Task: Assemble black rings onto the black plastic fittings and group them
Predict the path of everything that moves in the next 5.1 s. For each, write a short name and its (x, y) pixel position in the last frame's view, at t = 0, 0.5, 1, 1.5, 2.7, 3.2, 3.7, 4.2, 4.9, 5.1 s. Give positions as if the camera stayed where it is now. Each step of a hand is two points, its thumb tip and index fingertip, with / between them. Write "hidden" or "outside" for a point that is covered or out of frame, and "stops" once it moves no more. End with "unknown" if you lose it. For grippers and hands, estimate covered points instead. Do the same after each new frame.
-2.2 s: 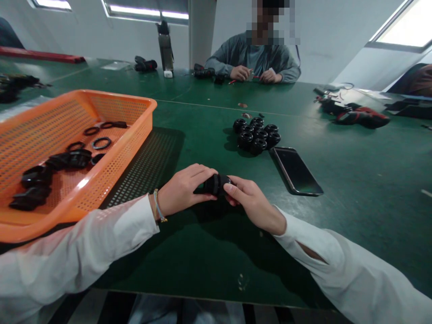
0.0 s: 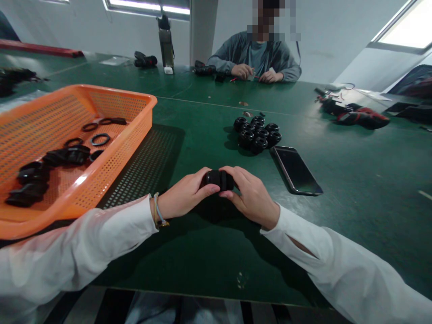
black plastic fitting with ring: (218, 180) (217, 179) (215, 177) (212, 174) (211, 166) stops
left hand: (220, 184)/(214, 185) (218, 187)/(213, 179) (221, 183)/(214, 179) (214, 185)/(210, 172) (213, 176)/(212, 163) (212, 177)/(208, 166) (214, 169)/(205, 172) (212, 179)/(211, 164) (212, 175)/(207, 167) (216, 172)/(208, 169)
right hand: (219, 193)/(215, 176) (217, 184)/(213, 176) (226, 162)/(221, 172) (226, 164)/(218, 170) (225, 157)/(220, 165) stops

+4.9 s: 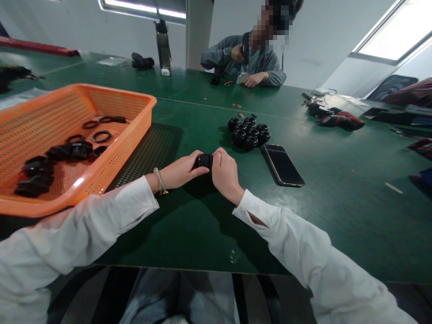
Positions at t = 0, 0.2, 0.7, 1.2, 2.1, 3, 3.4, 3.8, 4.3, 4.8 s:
left hand: (208, 170)/(204, 163) (211, 167)/(204, 165) (210, 159)/(205, 165) (212, 168)/(204, 162) (213, 161)/(206, 164) (213, 154)/(204, 164) (211, 167)/(205, 164) (205, 176)/(206, 161) (208, 159)/(202, 161) (208, 153)/(199, 166)
right hand: (216, 153)/(213, 160) (218, 153)/(214, 160) (220, 150)/(217, 158) (219, 152)/(216, 160) (222, 151)/(218, 159) (221, 150)/(215, 157) (220, 153)/(217, 160) (218, 155)/(215, 163) (203, 161)/(205, 151) (202, 168)/(200, 153)

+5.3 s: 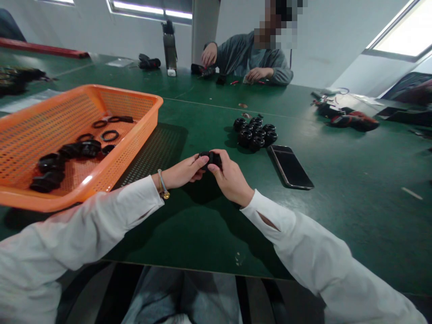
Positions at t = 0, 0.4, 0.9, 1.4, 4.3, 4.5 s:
black plastic fitting with ring: (211, 160) (212, 161) (214, 162) (211, 159) (244, 144) (244, 143)
black plastic fitting: (70, 151) (70, 151) (70, 151) (70, 151) hidden (89, 125)
left hand: (215, 156)/(205, 165) (215, 159)/(209, 167) (217, 170)/(211, 167) (216, 167)/(209, 160) unknown
right hand: (208, 164)/(208, 155) (217, 151)/(213, 159) (224, 154)/(217, 160) (216, 152)/(210, 153) (240, 151)/(244, 134) (240, 151)/(242, 134)

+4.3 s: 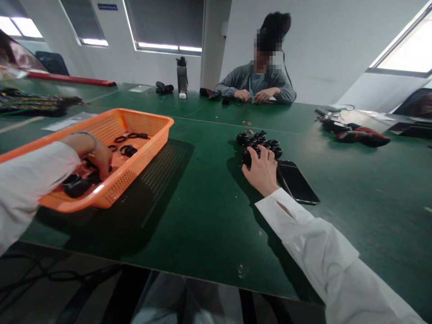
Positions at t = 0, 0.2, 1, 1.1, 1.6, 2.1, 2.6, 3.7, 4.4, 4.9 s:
black plastic fitting: hidden (117, 141) (215, 184) (217, 181) (220, 181) (218, 175) (218, 172) (218, 174) stops
black plastic ring: hidden hidden hidden hidden (201, 179) (208, 175) (207, 174) (210, 175) stops
right hand: (245, 165)/(248, 149) (245, 164)/(246, 149) (239, 165)/(236, 150) (239, 165)/(236, 150) (215, 188)/(212, 177) (219, 186)/(221, 170) (221, 181)/(215, 168) (219, 187)/(216, 171) stops

